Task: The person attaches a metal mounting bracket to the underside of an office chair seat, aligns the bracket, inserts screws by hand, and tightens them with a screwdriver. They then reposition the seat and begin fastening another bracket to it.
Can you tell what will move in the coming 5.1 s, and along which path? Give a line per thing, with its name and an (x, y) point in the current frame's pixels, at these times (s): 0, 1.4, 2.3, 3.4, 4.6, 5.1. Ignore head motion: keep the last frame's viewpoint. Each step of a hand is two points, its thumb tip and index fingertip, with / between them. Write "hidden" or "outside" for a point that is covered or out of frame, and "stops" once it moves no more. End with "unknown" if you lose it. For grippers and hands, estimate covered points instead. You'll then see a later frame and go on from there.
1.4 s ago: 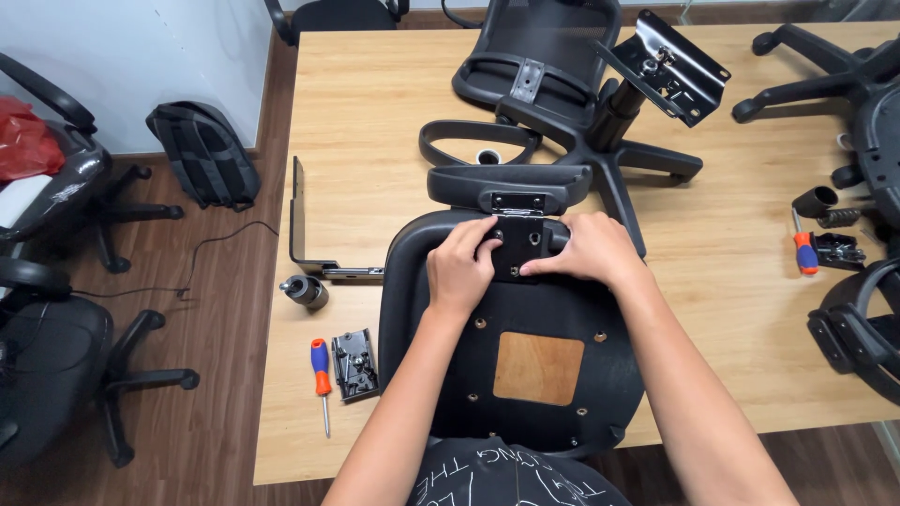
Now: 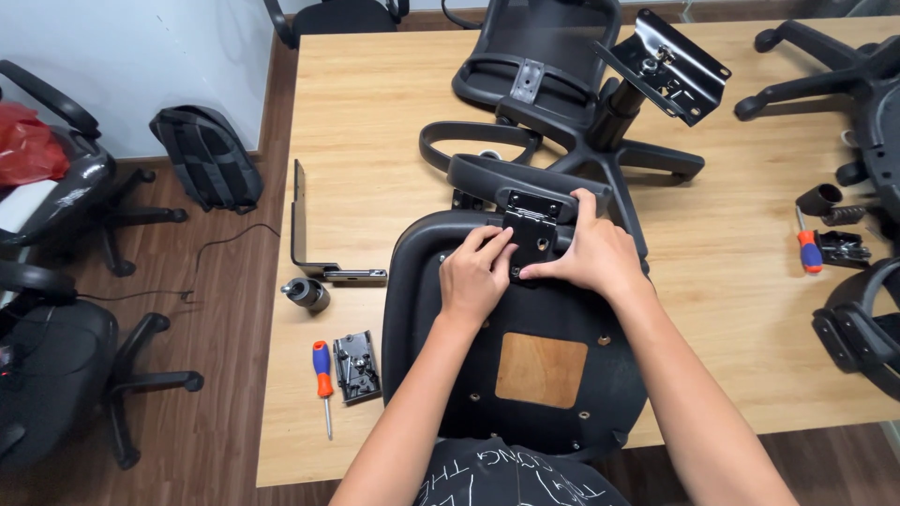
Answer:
black armrest with metal mounting bracket: (532, 207) (526, 207) (525, 207) (512, 206) stops
small dark screw: hidden hidden hidden hidden (411, 258) (497, 237)
left hand: (513, 244)/(509, 229) (508, 239)/(500, 223) (509, 239)/(500, 218) (348, 334)/(347, 322) (401, 256)/(416, 247) (490, 241)/(488, 232)
right hand: (523, 278)/(579, 192) (523, 282)/(569, 185) (524, 281)/(569, 183) (514, 278)/(554, 183) stops

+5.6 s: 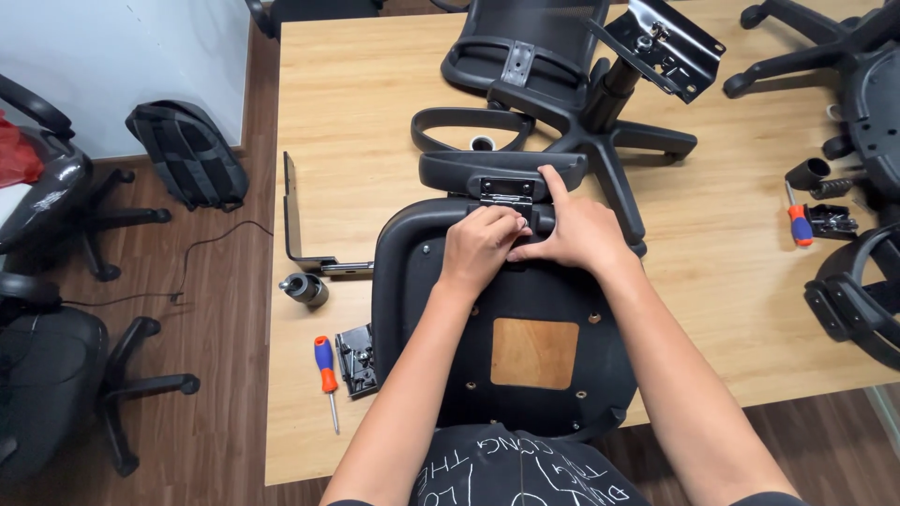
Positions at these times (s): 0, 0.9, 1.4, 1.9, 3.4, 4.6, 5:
left hand: (526, 227)/(517, 223) (529, 236)/(527, 224) (534, 233)/(525, 206) (526, 230)/(520, 210) (352, 292)/(351, 282) (361, 337)/(367, 327) (369, 311)/(375, 300)

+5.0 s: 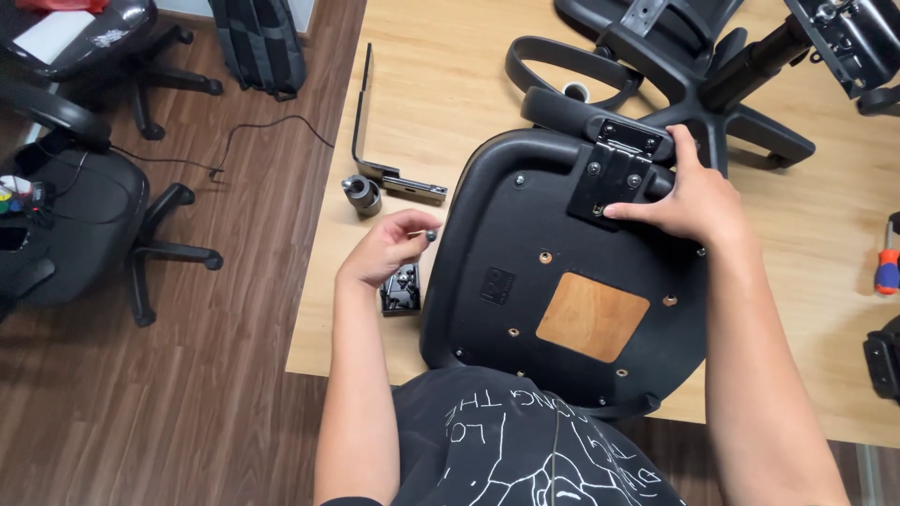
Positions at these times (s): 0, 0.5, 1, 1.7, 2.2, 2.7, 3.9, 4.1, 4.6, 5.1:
black armrest with metal mounting bracket: (626, 141) (620, 145) (619, 149) (617, 149) (617, 149) (615, 152) stops
orange and blue screwdriver: (371, 299) (371, 299) (371, 299) (371, 299) (371, 299) (371, 299) (371, 299) (371, 299) (364, 273) (356, 254)
small dark screw: (429, 235) (563, 209) (592, 220) (592, 217) (591, 215) hidden (593, 225) stops
left hand: (430, 240)/(437, 230) (573, 218)/(571, 205) (599, 220)/(593, 211) (589, 228)/(606, 216) (597, 227)/(596, 201) (596, 226)/(599, 216) (559, 201)/(552, 193) (425, 188)/(422, 195) (369, 270)/(359, 267) (365, 257)/(353, 247)
right hand: (610, 220)/(668, 130) (608, 227)/(672, 130) (605, 232)/(674, 131) (602, 231)/(671, 130) (604, 231)/(671, 128) (608, 234)/(668, 131) (608, 236)/(668, 134) (609, 236)/(666, 133) (610, 240)/(670, 139) (610, 244)/(671, 139)

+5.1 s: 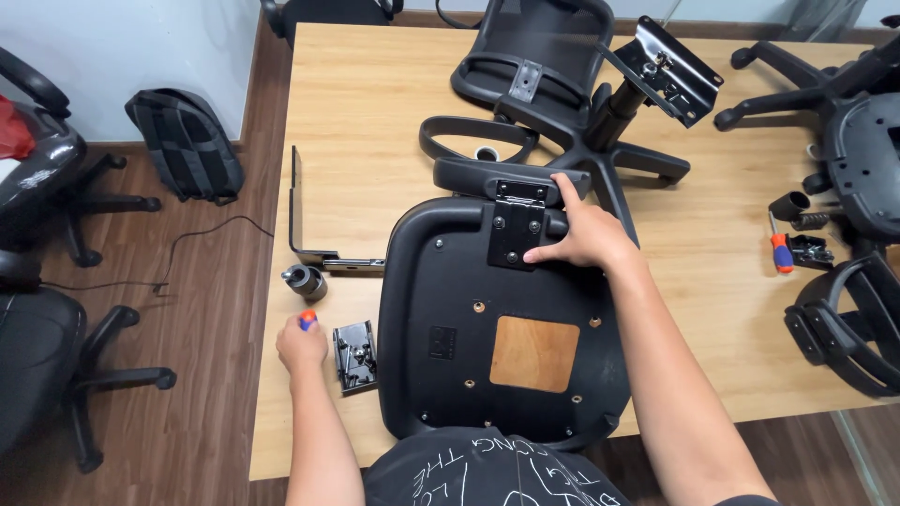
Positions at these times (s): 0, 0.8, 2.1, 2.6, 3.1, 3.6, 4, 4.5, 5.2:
orange and blue screwdriver: (307, 325) (423, 204) (485, 202) (485, 203) (488, 205) (491, 206) (497, 206) (504, 203) (512, 195)
left hand: (316, 326)/(303, 319) (416, 187)/(375, 148) (493, 209)/(465, 178) (493, 211)/(464, 180) (495, 214)/(466, 182) (497, 215)/(471, 184) (499, 216)/(487, 183) (521, 216)/(511, 179) (493, 208)/(512, 165)

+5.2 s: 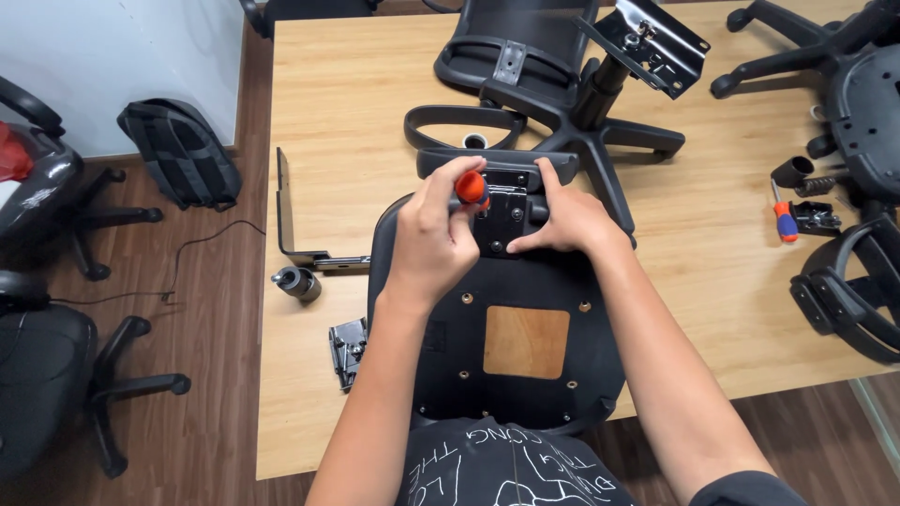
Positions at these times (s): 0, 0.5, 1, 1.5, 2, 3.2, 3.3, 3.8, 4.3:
orange and blue screwdriver: (474, 191) (471, 191) (467, 188) (483, 199) (454, 214) (452, 209) (471, 204) (440, 199) (464, 203)
left hand: (465, 203)/(478, 158) (472, 203)/(476, 158) (475, 200)/(472, 153) (504, 208)/(477, 165) (486, 185)/(476, 215) (465, 158)/(468, 200) (516, 168)/(487, 206) (466, 154)/(454, 194) (497, 177)/(484, 206)

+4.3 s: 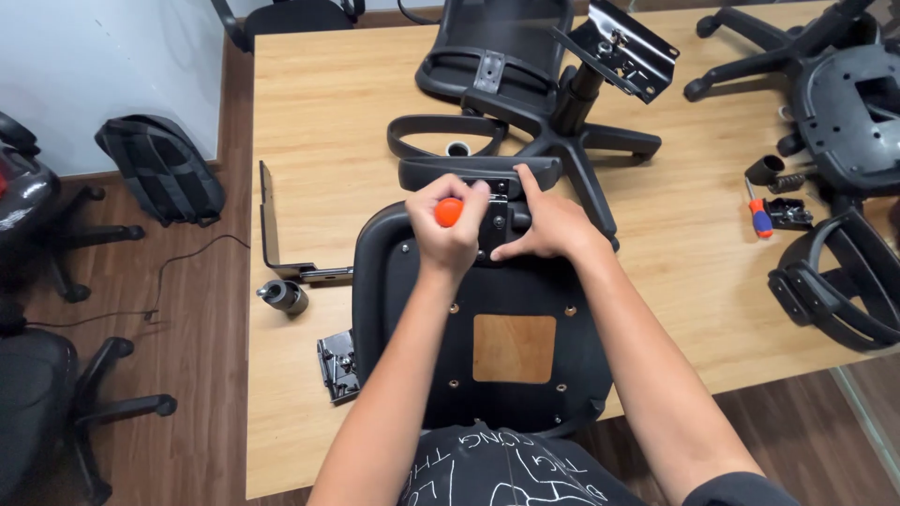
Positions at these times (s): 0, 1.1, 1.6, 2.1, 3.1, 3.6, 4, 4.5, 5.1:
orange and blue screwdriver: (450, 212) (455, 225) (505, 235) (532, 209) (505, 190) (505, 190) (495, 194) (520, 194) (534, 227)
left hand: (481, 186)/(470, 214) (487, 201)/(481, 225) (541, 229)/(518, 228) (525, 228)/(535, 186) (512, 208)/(525, 161) (542, 172)/(520, 179) (532, 171)/(501, 180) (543, 204)/(535, 166) (582, 218)/(543, 238)
right hand: (497, 263)/(526, 163) (496, 263)/(524, 162) (520, 239)/(524, 163) (509, 253)/(511, 167) (499, 266)/(530, 165) (505, 240)/(508, 205) (499, 267)/(525, 174) (499, 264)/(521, 197) (516, 217)/(521, 171)

